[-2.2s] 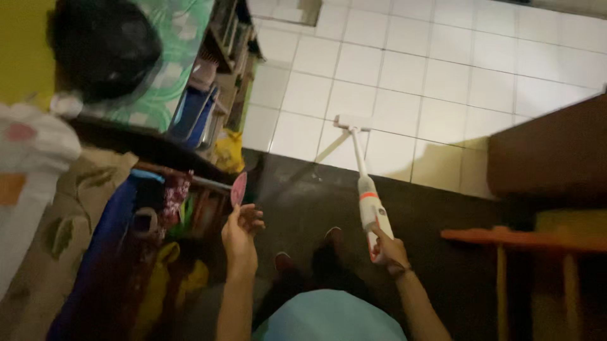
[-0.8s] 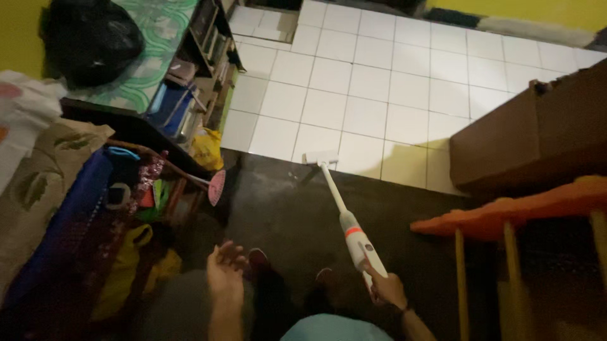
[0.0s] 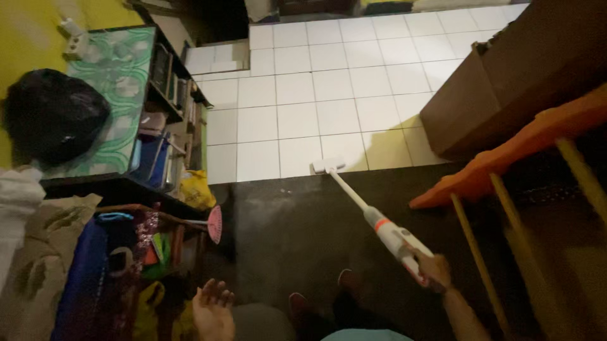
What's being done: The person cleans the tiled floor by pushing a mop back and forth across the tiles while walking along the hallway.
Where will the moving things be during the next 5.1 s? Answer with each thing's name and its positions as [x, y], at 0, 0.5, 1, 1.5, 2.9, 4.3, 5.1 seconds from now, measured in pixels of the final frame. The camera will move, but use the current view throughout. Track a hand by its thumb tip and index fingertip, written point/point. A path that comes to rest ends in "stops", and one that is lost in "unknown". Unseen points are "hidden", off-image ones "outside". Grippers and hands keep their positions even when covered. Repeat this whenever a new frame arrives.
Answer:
white stick vacuum mop with orange ring: [374, 217] [354, 202] [374, 212] [376, 177] [378, 194] [360, 160] [367, 186]
left hand: [196, 290]/[212, 281] [211, 254]/[227, 250] [185, 269]/[201, 262] [267, 192]/[278, 193] [273, 242]/[259, 232] [277, 179]/[266, 173] [263, 219]/[256, 214]
right hand: [412, 257]/[403, 239] [372, 233]/[373, 231] [405, 241]/[408, 250] [399, 206]/[399, 219] [395, 223]/[400, 237] [375, 186]/[380, 194] [388, 216]/[392, 223]

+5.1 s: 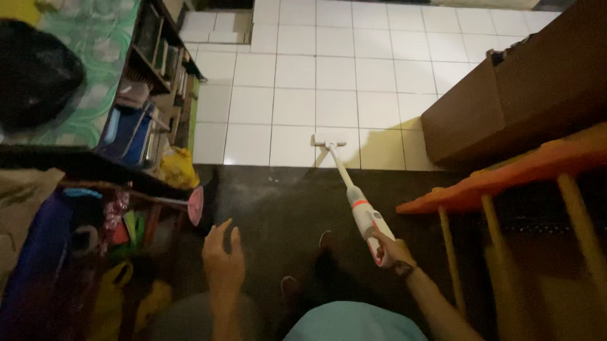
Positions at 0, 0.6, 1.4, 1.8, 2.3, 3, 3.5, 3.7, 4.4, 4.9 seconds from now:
white stick vacuum mop with orange ring: [356, 196] [359, 210] [372, 178] [366, 145] [370, 136] [367, 128] [368, 114] [374, 116] [370, 132] [363, 133]
left hand: [235, 230]/[229, 222] [204, 263]/[200, 256] [250, 195]/[245, 191] [270, 167]/[263, 163] [250, 139]/[246, 138] [241, 90]/[241, 93] [239, 90]/[238, 94] [244, 94]/[242, 99] [279, 101]/[275, 103] [274, 98]/[272, 99]
right hand: [374, 231]/[376, 238] [384, 250]/[384, 261] [387, 212]/[392, 223] [377, 173]/[380, 182] [380, 160]/[383, 172] [381, 162]/[381, 163] [386, 140]/[383, 151] [392, 158]/[387, 149] [395, 177]/[389, 169] [389, 172]/[383, 167]

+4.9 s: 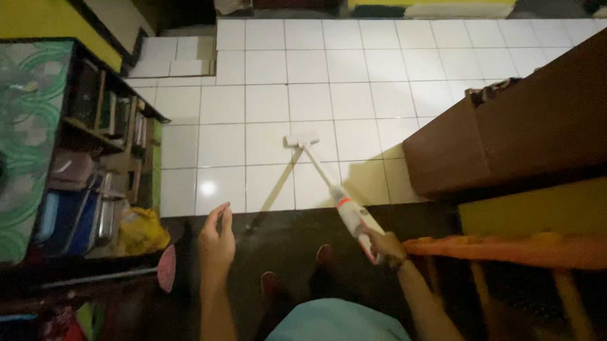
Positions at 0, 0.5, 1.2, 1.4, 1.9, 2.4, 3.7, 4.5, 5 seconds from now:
white stick vacuum mop with orange ring: [340, 196] [323, 192] [349, 197] [338, 192] [352, 216] [343, 201] [345, 137] [336, 117] [319, 120]
left hand: [227, 212]/[227, 205] [136, 263]/[139, 255] [152, 244]/[151, 239] [162, 237]/[163, 232] [174, 244]/[174, 240] [154, 224]/[158, 219] [222, 136]/[221, 135] [207, 138]/[209, 138] [204, 144]/[206, 143]
right hand: [370, 241]/[364, 233] [349, 235]/[347, 232] [373, 233]/[376, 239] [361, 228]/[362, 237] [379, 281]/[375, 260] [363, 245]/[363, 250] [357, 177]/[358, 178] [350, 142]/[352, 151] [332, 137]/[330, 144]

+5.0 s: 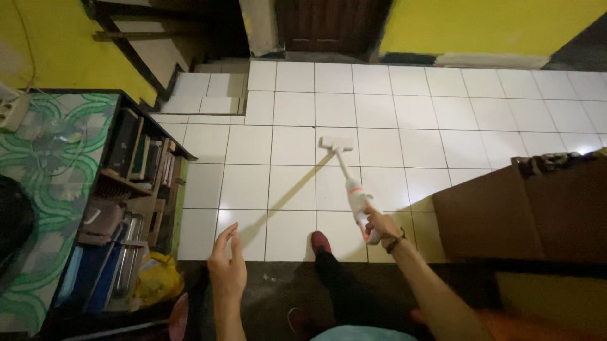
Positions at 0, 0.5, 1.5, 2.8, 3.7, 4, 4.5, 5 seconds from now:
white stick vacuum mop with orange ring: [354, 188] [340, 195] [335, 119] [373, 146] [371, 122] [379, 150] [370, 107] [360, 131]
left hand: [235, 234]/[237, 227] [236, 231]/[236, 222] [253, 137]/[253, 137] [252, 129]/[252, 129] [261, 119]/[261, 119] [267, 115]/[267, 116] [262, 120]/[261, 121] [260, 127]/[260, 128]
right hand: [368, 208]/[364, 214] [353, 227]/[354, 235] [339, 143]/[340, 157] [398, 171]/[399, 186] [383, 142]/[382, 147] [407, 180]/[408, 192] [384, 131]/[380, 125] [378, 155]/[381, 164]

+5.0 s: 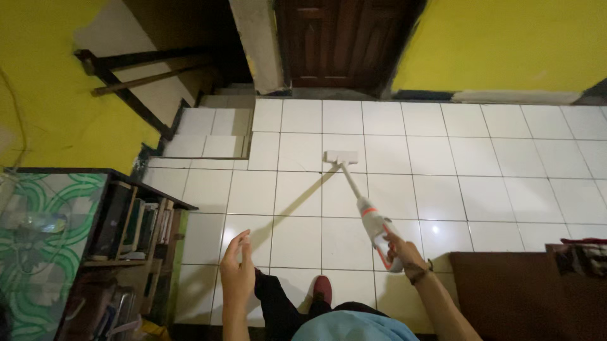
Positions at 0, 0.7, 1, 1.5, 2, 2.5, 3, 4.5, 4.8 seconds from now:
white stick vacuum mop with orange ring: [366, 207] [348, 182] [342, 173] [363, 214] [353, 172] [346, 142] [346, 103] [369, 110] [368, 95]
left hand: [247, 240]/[249, 233] [243, 243]/[245, 238] [238, 245]/[240, 240] [267, 219]/[269, 215] [249, 184]/[251, 181] [240, 141]/[243, 143] [266, 119]/[268, 123] [300, 121]/[301, 125] [291, 126]/[292, 129]
right hand: [387, 236]/[390, 247] [358, 202]/[360, 214] [348, 189]/[350, 200] [394, 243]/[389, 261] [378, 189]/[374, 204] [367, 155]/[361, 168] [364, 108]/[360, 121] [388, 123]/[384, 137] [384, 106]/[382, 120]

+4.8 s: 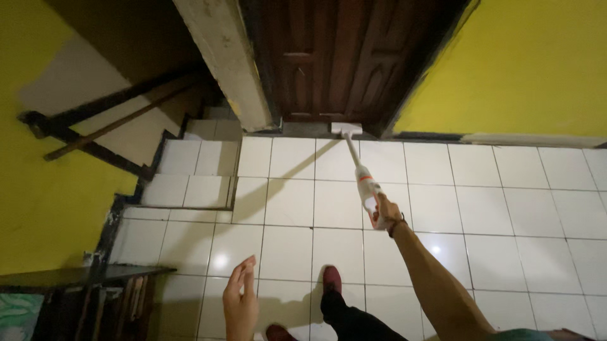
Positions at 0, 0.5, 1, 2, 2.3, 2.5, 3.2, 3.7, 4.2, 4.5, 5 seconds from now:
white stick vacuum mop with orange ring: [363, 174] [353, 182] [340, 178] [330, 182] [345, 187] [367, 207] [365, 214] [372, 230] outside outside outside
left hand: [250, 267]/[255, 258] [239, 265]/[245, 259] [233, 268]/[235, 259] [237, 268]/[239, 259] [243, 269]/[247, 263] [258, 261]/[262, 255] [239, 278]/[245, 269] [241, 274]/[248, 266] [272, 293]/[278, 288] [303, 295]/[305, 290] outside
right hand: [382, 192]/[377, 206] [369, 198]/[365, 213] [355, 194]/[351, 207] [342, 200]/[342, 216] [369, 206]/[371, 222] [402, 231]/[400, 248] [392, 237]/[387, 253] [404, 254]/[401, 269] outside outside outside

